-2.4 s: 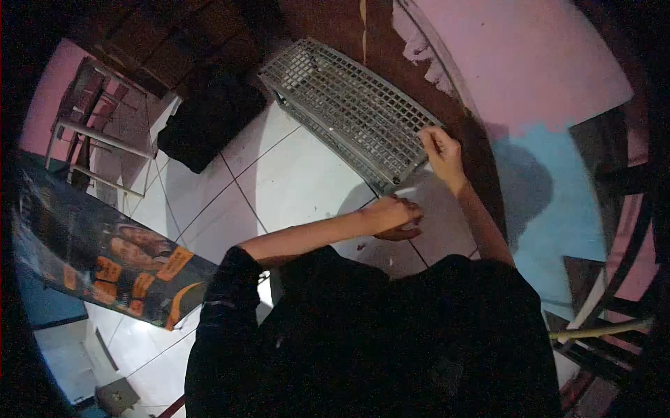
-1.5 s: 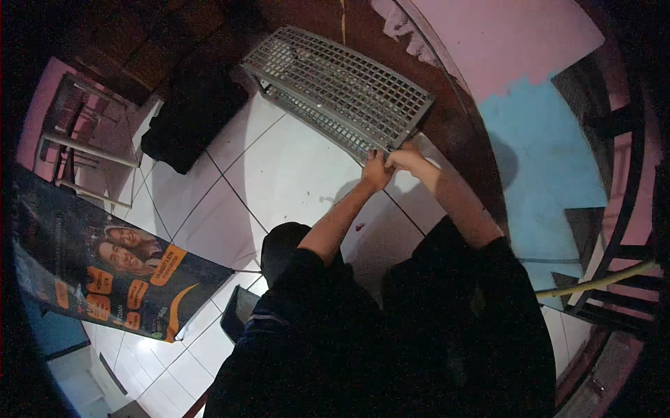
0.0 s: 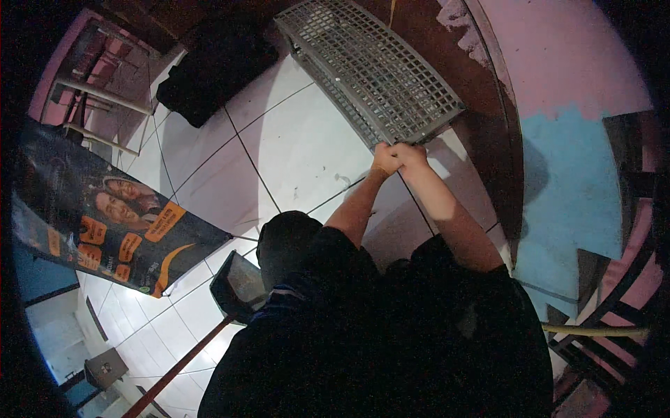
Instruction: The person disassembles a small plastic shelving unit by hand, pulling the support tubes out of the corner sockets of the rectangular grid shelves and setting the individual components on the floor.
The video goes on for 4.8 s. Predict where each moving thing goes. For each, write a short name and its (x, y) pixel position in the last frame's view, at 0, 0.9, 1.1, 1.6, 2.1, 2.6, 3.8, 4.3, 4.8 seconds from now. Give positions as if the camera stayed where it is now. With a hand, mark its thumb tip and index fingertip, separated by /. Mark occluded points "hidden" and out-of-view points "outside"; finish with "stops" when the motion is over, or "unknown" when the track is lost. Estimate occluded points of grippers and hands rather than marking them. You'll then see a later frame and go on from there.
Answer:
gray plastic grid shelving unit: (368, 75) (364, 93) (366, 93) (363, 97) (375, 95) (375, 92) (407, 64) (408, 66) (412, 73)
white plastic foot cap: hidden hidden hidden hidden hidden hidden (418, 149) (435, 146) (430, 155)
white plastic foot cap: hidden hidden hidden hidden hidden hidden (507, 109) (512, 110) (512, 125)
left hand: (404, 154)/(403, 150) (405, 173)/(396, 156) (407, 174)/(396, 157) (397, 170)/(376, 159) (405, 171)/(385, 158) (404, 168)/(388, 151) outside outside outside
right hand: (390, 143)/(395, 139) (437, 149)/(418, 154) (438, 154)/(412, 149) (437, 149)/(408, 149) (440, 154)/(417, 147) (441, 148)/(414, 142) (470, 135)/(439, 119) (408, 151)/(411, 155) (407, 151)/(422, 165)

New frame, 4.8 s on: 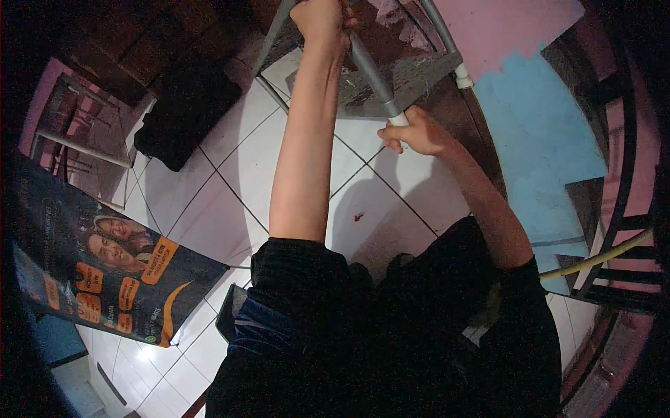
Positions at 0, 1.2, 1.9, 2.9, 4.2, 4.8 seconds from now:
gray plastic grid shelving unit: (366, 57) (385, 64) (402, 58) (422, 77) (439, 82) (428, 72)
white plastic foot cap: (401, 127) (417, 140) (427, 140) (439, 158) (450, 170) (440, 161)
white plastic foot cap: (463, 76) (494, 91) (509, 101) (524, 123) (537, 136) (529, 128)
right hand: (380, 129)/(396, 139) (379, 147)/(393, 159) (392, 157)/(407, 167) (403, 166)/(424, 177) (423, 178)/(424, 194) (407, 168)/(426, 181)

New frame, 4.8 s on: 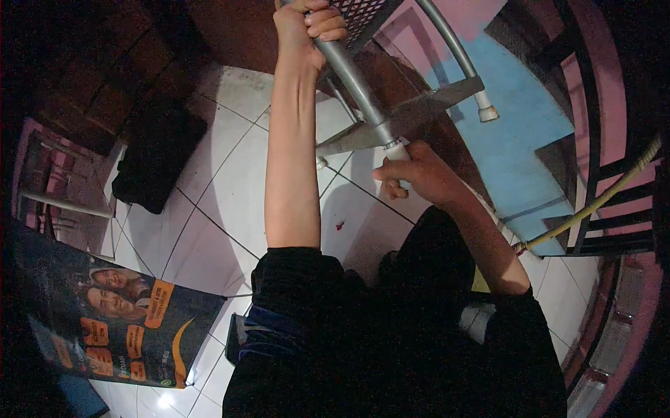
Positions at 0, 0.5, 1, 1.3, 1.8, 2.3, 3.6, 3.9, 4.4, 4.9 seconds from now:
gray plastic grid shelving unit: (379, 75) (386, 72) (385, 75) (362, 66) (300, 66) (302, 68) (276, 52) (280, 48) (287, 49) (292, 46)
white plastic foot cap: (398, 158) (409, 155) (415, 156) (446, 190) (408, 192) (431, 200) stops
white plastic foot cap: (486, 108) (492, 104) (489, 102) (483, 82) (417, 3) (424, 36) (350, 61) (357, 52) (373, 68) (365, 78)
left hand: (314, 2)/(298, 16) outside/(306, 14) (321, 0)/(304, 16) outside (208, 20)/(202, 37) (198, 25)/(198, 32) (313, 39)/(275, 17) (338, 55)/(310, 33) (344, 63)/(311, 57) (308, 62)/(303, 68)
right hand: (375, 170)/(396, 179) (394, 177)/(402, 185) (390, 165)/(406, 176) (427, 196)/(439, 206) (400, 199)/(401, 192) (443, 68)/(432, 63) (330, 47)/(331, 58) (337, 52)/(343, 66) (353, 68)/(354, 78) (345, 76)/(339, 85)

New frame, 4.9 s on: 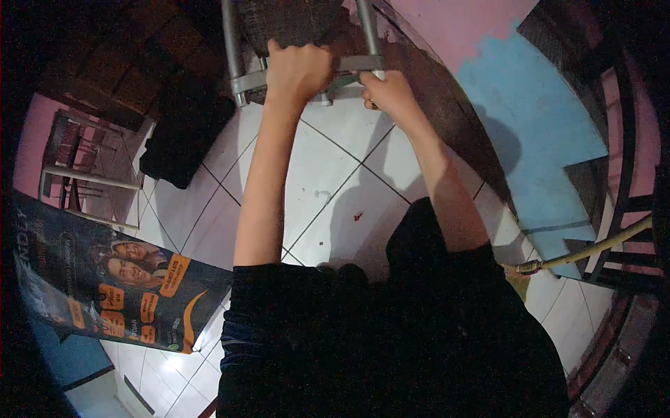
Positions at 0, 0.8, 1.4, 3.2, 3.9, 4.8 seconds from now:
gray plastic grid shelving unit: (304, 42) (311, 48) (289, 53) (297, 31) (276, 97) (248, 137)
white plastic foot cap: (377, 78) (377, 73) (347, 58) (425, 167) (424, 187) (424, 187)
left hand: (320, 59)/(316, 64) (360, 48)/(308, 44) (326, 45)/(282, 41) (369, 59)/(321, 55) (326, 139)/(309, 102) (153, 171)/(155, 171)
right hand: (359, 73)/(354, 82) (363, 47)/(360, 56) (330, 55)/(333, 65) (418, 163)/(418, 163) (382, 89)/(371, 85) (361, 118)/(374, 125)

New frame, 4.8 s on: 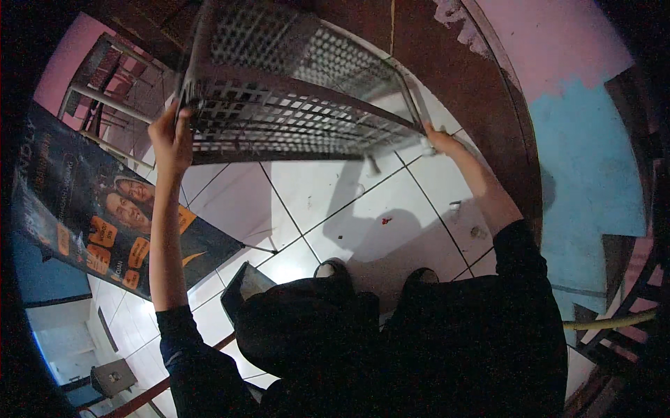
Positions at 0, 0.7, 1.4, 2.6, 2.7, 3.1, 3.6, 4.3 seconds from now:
gray plastic grid shelving unit: (298, 99) (339, 119) (354, 131) (355, 129) (355, 129) (352, 129) stops
white plastic foot cap: (429, 144) (444, 85) (458, 126) (460, 131) (459, 130) (459, 131) (457, 130) (451, 139)
left hand: (182, 105)/(185, 107) (241, 160)/(243, 175) (353, 122)/(341, 108) (428, 133)/(416, 109) (428, 132)/(416, 108) (427, 132)/(415, 108) (426, 129)/(414, 107) (437, 127)/(428, 116)
right hand: (420, 118)/(429, 130) (488, 104)/(474, 119) (477, 117)/(467, 117) (460, 136)/(466, 124) (460, 135)/(465, 124) (468, 138)/(474, 138) (470, 145)/(472, 142) (443, 127)/(442, 133)

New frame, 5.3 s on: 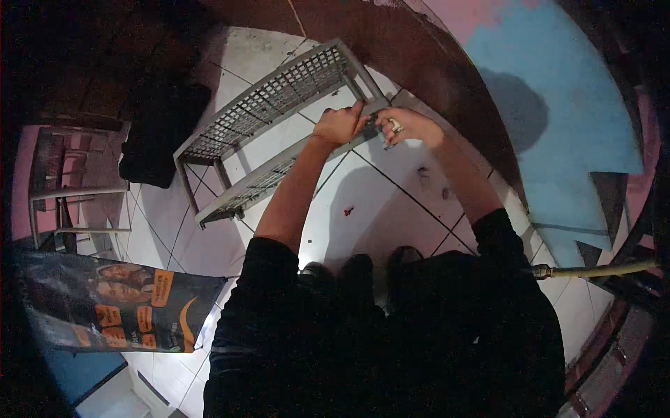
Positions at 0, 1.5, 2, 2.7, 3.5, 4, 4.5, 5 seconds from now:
gray plastic grid shelving unit: (281, 134) (280, 123) (274, 126) (281, 123) (284, 124) (279, 125) (280, 128) (283, 119)
white plastic foot cap: (395, 125) (382, 137) (371, 142) (376, 150) (377, 152) (377, 153) (415, 188) (422, 186)
left hand: (368, 117)/(356, 109) (357, 123)/(349, 108) (361, 75)/(353, 87) (371, 80)/(366, 95) (375, 80)/(369, 95) (372, 80)/(366, 92) (363, 72)/(354, 88) (361, 64)/(356, 82)
right hand: (381, 120)/(386, 127) (368, 127)/(376, 132) (360, 129)/(367, 138) (368, 134)/(369, 141) (370, 134)/(377, 144) (371, 138)/(372, 145) (402, 197)/(401, 175) (413, 184)/(426, 170)

